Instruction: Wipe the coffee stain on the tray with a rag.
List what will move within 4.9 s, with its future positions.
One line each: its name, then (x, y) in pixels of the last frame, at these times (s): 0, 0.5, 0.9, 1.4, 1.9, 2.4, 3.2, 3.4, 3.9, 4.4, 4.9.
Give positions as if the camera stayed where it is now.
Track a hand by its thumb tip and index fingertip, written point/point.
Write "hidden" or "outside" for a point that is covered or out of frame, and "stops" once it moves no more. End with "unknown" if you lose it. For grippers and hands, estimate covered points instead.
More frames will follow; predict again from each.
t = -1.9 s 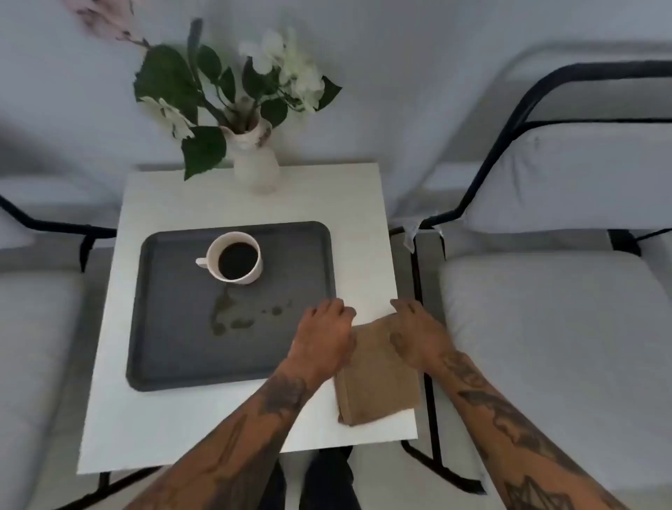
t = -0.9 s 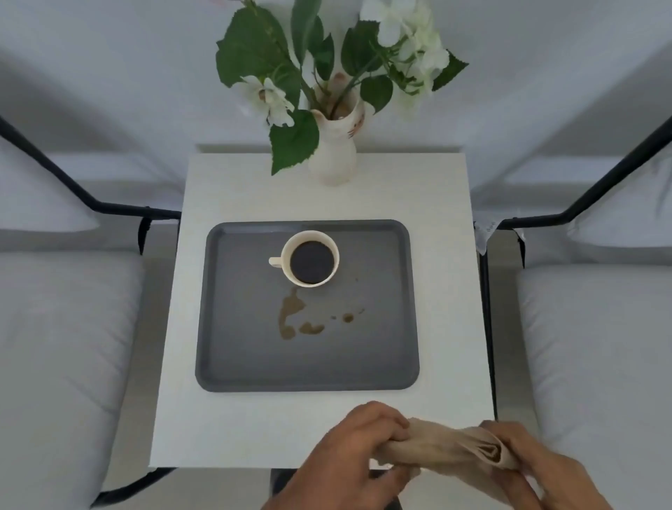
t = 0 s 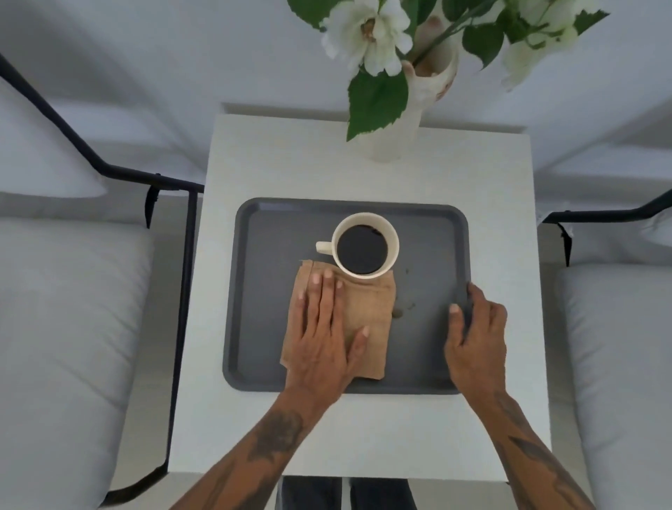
brown folded rag: (341, 321) (380, 329) (415, 310) (364, 330) (343, 331) (346, 330) (329, 326) (334, 330) (345, 329) (342, 328) (338, 322)
cream coffee cup: (364, 247) (364, 247) (364, 247) (364, 247) (364, 247) (348, 249) (351, 321) (357, 318) (317, 252) (264, 230) (266, 230)
left hand: (365, 327)/(333, 285) (416, 328)/(379, 291) (447, 313)/(427, 273) (391, 337)/(361, 293) (366, 343)/(322, 294) (357, 361)/(314, 303) (359, 372)/(310, 305) (357, 371)/(308, 302) (357, 374)/(306, 300) (355, 371)/(304, 299) (302, 348)/(268, 306)
right hand: (454, 307)/(471, 287) (464, 305)/(470, 283) (466, 304)/(465, 291) (465, 305)/(468, 281) (400, 279)/(432, 225) (329, 290)/(334, 212) (317, 346)/(350, 285) (334, 359)/(341, 287) (301, 295)/(290, 214) (251, 271)/(232, 192) (320, 355)/(320, 318)

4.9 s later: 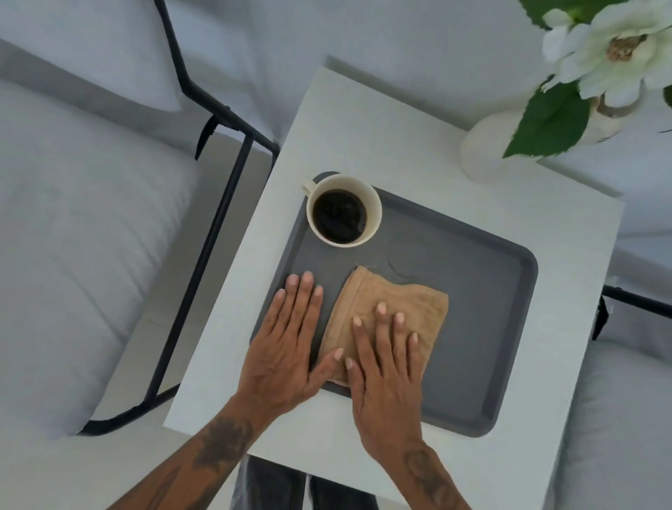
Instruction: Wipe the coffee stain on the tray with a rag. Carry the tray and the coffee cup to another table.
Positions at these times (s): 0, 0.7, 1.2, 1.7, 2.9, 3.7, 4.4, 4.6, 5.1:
brown folded rag: (383, 331) (474, 282) (349, 316) (398, 347) (519, 435) (558, 480) (544, 469) stops
cream coffee cup: (343, 211) (343, 211) (343, 211) (343, 211) (343, 211) (343, 211) (343, 211) (345, 214) (400, 284)
left hand: (340, 346)/(314, 290) (343, 347)/(313, 287) (346, 342)/(317, 285) (342, 331)/(312, 279) (468, 423)/(471, 397) (524, 412)/(533, 405) (330, 263)/(324, 158) (328, 253)/(337, 172) (389, 322)/(396, 246)
right hand: (355, 359)/(364, 320) (451, 305)/(463, 268) (320, 352)/(319, 313) (391, 389)/(384, 348) (536, 444)/(551, 440) (583, 442)/(583, 427) (372, 274)/(407, 202) (337, 255)/(378, 177) (386, 325)/(429, 244)

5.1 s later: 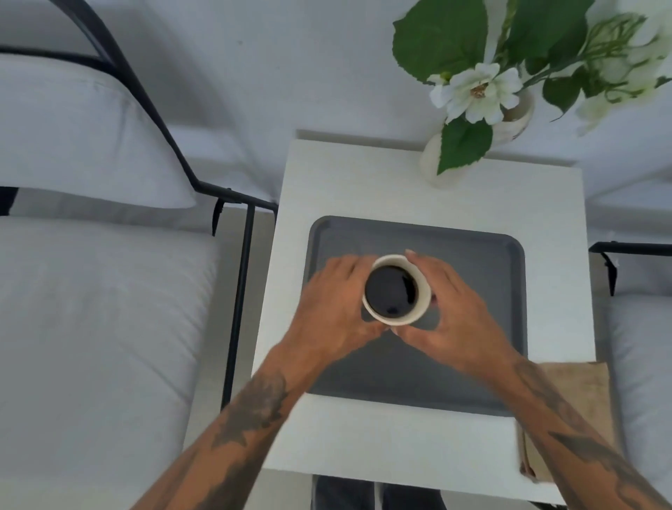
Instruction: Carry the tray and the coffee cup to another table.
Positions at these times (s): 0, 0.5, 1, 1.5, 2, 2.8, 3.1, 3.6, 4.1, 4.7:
cream coffee cup: (396, 290) (425, 324) (419, 322) (419, 322) (442, 318) hidden hidden hidden hidden hidden
gray tray: (413, 313) (413, 313) (413, 313) (413, 313) (440, 318) hidden hidden hidden hidden hidden
left hand: (395, 323)/(383, 260) (429, 352)/(408, 298) (323, 320)/(296, 292) (358, 343)/(333, 280) (349, 371)/(308, 278) unknown
right hand: (392, 326)/(406, 252) (424, 356)/(436, 290) (523, 342)/(529, 320) (490, 349)/(508, 303) (558, 356)/(592, 284) unknown

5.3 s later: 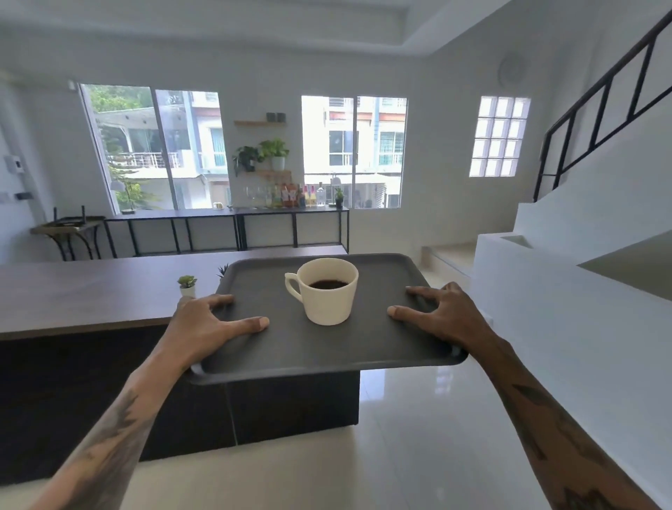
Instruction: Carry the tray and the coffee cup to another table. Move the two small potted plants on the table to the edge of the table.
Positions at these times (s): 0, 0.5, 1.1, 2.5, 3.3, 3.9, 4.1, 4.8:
cream coffee cup: (328, 290) (313, 242) (303, 239) (299, 275) stops
gray tray: (326, 315) (309, 267) (303, 263) (300, 299) stops
light green rosette succulent in white pot: (187, 287) (187, 287) (187, 287) (187, 287) (187, 287) (190, 286) (197, 278) (232, 213)
dark spiky succulent in white pot: (224, 273) (224, 273) (224, 273) (224, 273) (224, 273) (223, 273) (226, 268) (269, 212)
left hand: (267, 320)/(237, 298) (280, 253)/(257, 245) (279, 243)/(261, 238) (277, 274)/(260, 273) (198, 278)/(170, 285) (204, 285)/(186, 290) (211, 279)/(198, 281) (240, 221)/(232, 213)
right hand: (395, 307)/(405, 286) (352, 245)/(359, 236) (328, 236)/(337, 233) (318, 265)/(328, 266) (246, 263)/(247, 250) (222, 276)/(224, 271) (225, 269)/(227, 266) (265, 215)/(271, 210)

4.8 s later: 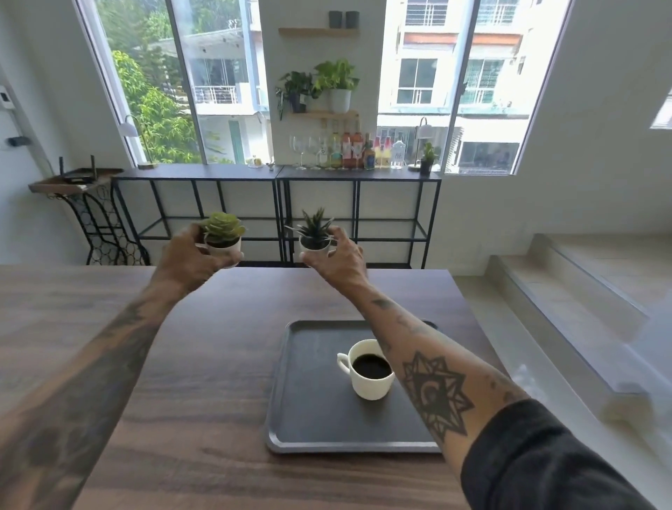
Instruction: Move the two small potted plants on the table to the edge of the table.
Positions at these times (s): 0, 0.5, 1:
light green rosette succulent in white pot: (223, 238) (323, 238) (339, 262)
dark spiky succulent in white pot: (315, 238) (374, 236) (377, 258)
left hand: (242, 259)/(227, 233) (335, 250)/(324, 237) (352, 277)/(337, 261)
right hand: (304, 252)/(320, 232) (366, 248)/(377, 237) (368, 270)/(380, 257)

